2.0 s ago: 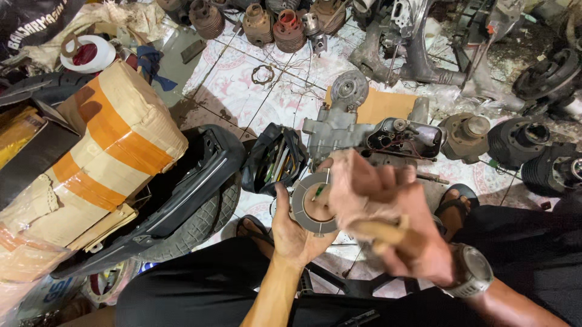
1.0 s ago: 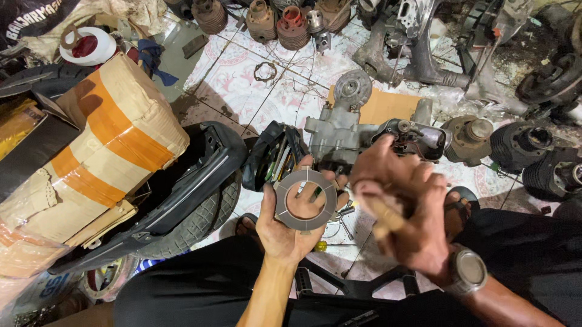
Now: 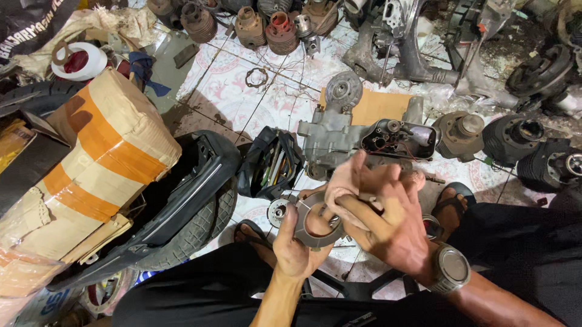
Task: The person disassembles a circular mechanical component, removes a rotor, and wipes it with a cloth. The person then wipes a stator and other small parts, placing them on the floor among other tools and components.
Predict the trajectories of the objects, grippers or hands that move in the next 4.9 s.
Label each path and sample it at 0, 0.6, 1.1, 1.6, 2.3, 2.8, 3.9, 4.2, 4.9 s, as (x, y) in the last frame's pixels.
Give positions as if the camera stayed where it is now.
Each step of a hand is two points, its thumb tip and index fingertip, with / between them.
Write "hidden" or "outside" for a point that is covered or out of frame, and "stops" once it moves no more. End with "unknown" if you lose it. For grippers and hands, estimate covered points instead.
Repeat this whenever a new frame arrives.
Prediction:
ring-shaped clutch friction plate: (320, 219) (319, 225) (332, 230) (344, 236) (342, 241) (349, 222) (351, 230) (353, 225) (357, 210)
pink cloth rag: (353, 186) (388, 187) (377, 196) (368, 213) (363, 218) (384, 234) (382, 239) (385, 235) (389, 231)
left hand: (291, 210)/(322, 202) (279, 210)/(330, 198) (285, 206)/(350, 202) (304, 207)/(365, 215) (304, 203)/(371, 222) (344, 227)/(371, 216) (351, 245)/(364, 231) (350, 244)/(362, 224) (346, 229)/(353, 212)
right hand: (342, 217)/(340, 202) (418, 177)/(402, 172) (377, 221)/(374, 191) (351, 211)/(338, 201) (348, 229)/(333, 202) (368, 202)/(362, 188) (359, 194)/(377, 232) (371, 186)/(376, 209) (388, 174)/(372, 195)

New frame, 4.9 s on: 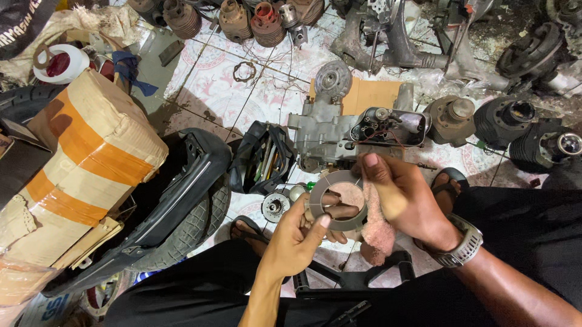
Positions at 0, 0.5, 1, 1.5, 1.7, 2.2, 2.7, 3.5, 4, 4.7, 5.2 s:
ring-shaped clutch friction plate: (341, 201) (337, 193) (318, 177) (328, 183) (327, 182) (320, 185) (315, 184) (308, 183) (304, 182) (313, 188) (309, 188)
pink cloth rag: (373, 221) (370, 213) (361, 177) (368, 177) (365, 176) (384, 195) (376, 190) (370, 180) (385, 183) (363, 176) (365, 181)
left hand: (330, 221)/(338, 203) (326, 219)/(329, 198) (302, 206)/(309, 183) (310, 209)/(315, 201) (309, 210)/(313, 195) (300, 209)/(305, 185) (295, 207)/(302, 185) (291, 205)/(295, 187) (286, 206)/(291, 185) (293, 207)/(297, 192) (291, 207)/(296, 192)
right hand: (369, 163)/(356, 185) (373, 164)/(358, 171) (333, 215)/(331, 199) (336, 212)/(326, 206) (337, 208)/(331, 205) (384, 180)/(392, 173) (360, 199)/(354, 181) (334, 226)/(327, 216) (374, 182)/(374, 166) (346, 213)/(328, 203) (347, 208)/(329, 198)

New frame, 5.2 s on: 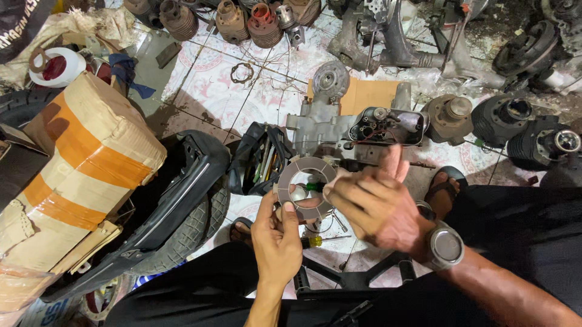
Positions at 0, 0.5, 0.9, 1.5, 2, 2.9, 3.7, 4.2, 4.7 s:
ring-shaped clutch friction plate: (308, 188) (310, 189) (316, 191) (331, 203) (324, 218) (316, 216) (303, 214) (311, 219) (316, 217)
pink cloth rag: (364, 180) (380, 179) (381, 194) (383, 207) (373, 230) (372, 201) (332, 211) (341, 198) (345, 197)
left hand: (290, 207)/(295, 192) (292, 208)/(294, 191) (296, 209)/(300, 192) (308, 213)/(315, 200) (305, 210)/(318, 213) (291, 205)/(304, 214) (263, 207)/(307, 174) (284, 205)/(318, 179) (292, 204)/(323, 178)
right hand: (346, 207)/(328, 198) (379, 172)/(388, 163) (370, 170)/(373, 171) (366, 187)/(358, 170) (344, 199)/(343, 207) (379, 159)/(370, 172) (314, 267)/(299, 254) (306, 236)/(300, 225) (304, 233)/(299, 229)

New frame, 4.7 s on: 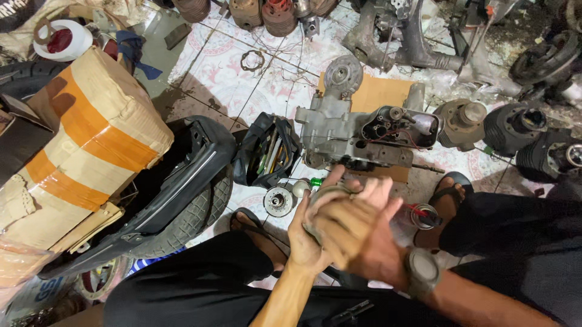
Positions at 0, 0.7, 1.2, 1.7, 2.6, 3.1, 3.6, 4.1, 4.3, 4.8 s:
ring-shaped clutch friction plate: (332, 214) (335, 215) (333, 225) (335, 222) (313, 217) (304, 215) (311, 210) (309, 208) (309, 209) (289, 213)
pink cloth rag: (364, 196) (355, 201) (372, 199) (366, 192) (372, 214) (356, 207) (350, 211) (348, 199) (345, 208) (374, 217)
left hand: (309, 199)/(342, 175) (312, 200)/(348, 179) (309, 201)/(346, 181) (296, 202)/(342, 188) (280, 205)/(323, 170) (268, 203)/(311, 170) (276, 202)/(312, 168) (274, 200)/(309, 169) (271, 200)/(308, 168) (246, 207)/(288, 169)
right hand: (318, 229)/(313, 225) (316, 239)/(315, 235) (323, 235)/(319, 225) (331, 212)/(329, 204) (369, 248)/(363, 235) (340, 240)/(334, 235) (320, 255)/(310, 248) (326, 249)/(318, 244) (324, 257)/(314, 250) (368, 223)/(369, 210)

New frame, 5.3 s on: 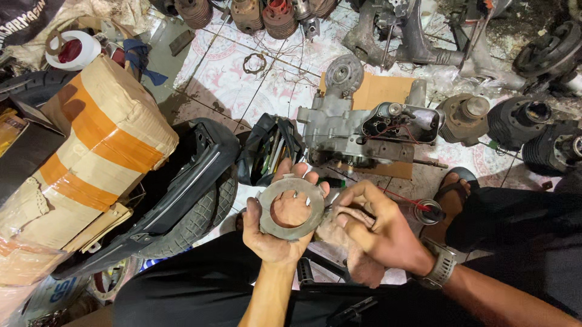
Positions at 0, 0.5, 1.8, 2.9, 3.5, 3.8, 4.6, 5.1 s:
ring-shaped clutch friction plate: (291, 208) (309, 212) (335, 206) (318, 198) (326, 175) (332, 172) (387, 138) (366, 145)
pink cloth rag: (355, 242) (362, 236) (370, 219) (362, 197) (364, 219) (368, 219) (393, 194) (382, 197)
left hand: (250, 205)/(288, 168) (276, 205)/(316, 174) (307, 209)/(326, 175) (284, 184)/(313, 180) (309, 189)/(313, 177) (312, 188)/(313, 174) (331, 166)/(338, 159) (313, 171)/(321, 165)
right hand: (342, 224)/(343, 210) (340, 213)/(341, 189) (348, 181)/(349, 177) (339, 219)/(340, 212) (352, 196)/(350, 188) (356, 188)/(356, 179) (395, 161)/(389, 162) (381, 163)/(378, 168)

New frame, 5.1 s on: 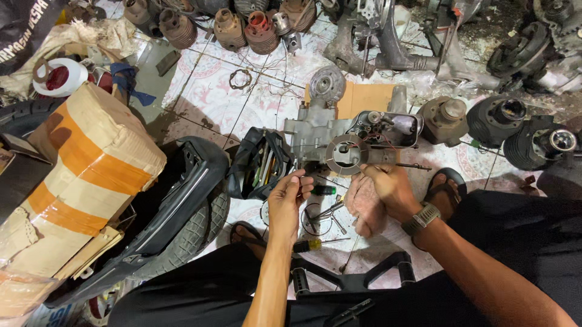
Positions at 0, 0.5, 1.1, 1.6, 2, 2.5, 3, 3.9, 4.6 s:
pink cloth rag: (365, 203) (372, 213) (220, 214) (142, 246) (139, 241) (142, 239) (144, 238) (148, 235) (148, 235)
left hand: (296, 183)/(304, 176) (297, 185)/(305, 178) (218, 211)/(229, 195) (131, 241)/(111, 227) (133, 237)/(110, 225) (136, 235)/(112, 225) (140, 233)/(116, 222) (144, 231)/(121, 220) (145, 230)/(121, 220)
right hand: (361, 170)/(359, 175) (356, 179)/(355, 185) (281, 175)/(274, 176) (282, 233)/(265, 203) (276, 235)/(262, 202) stops

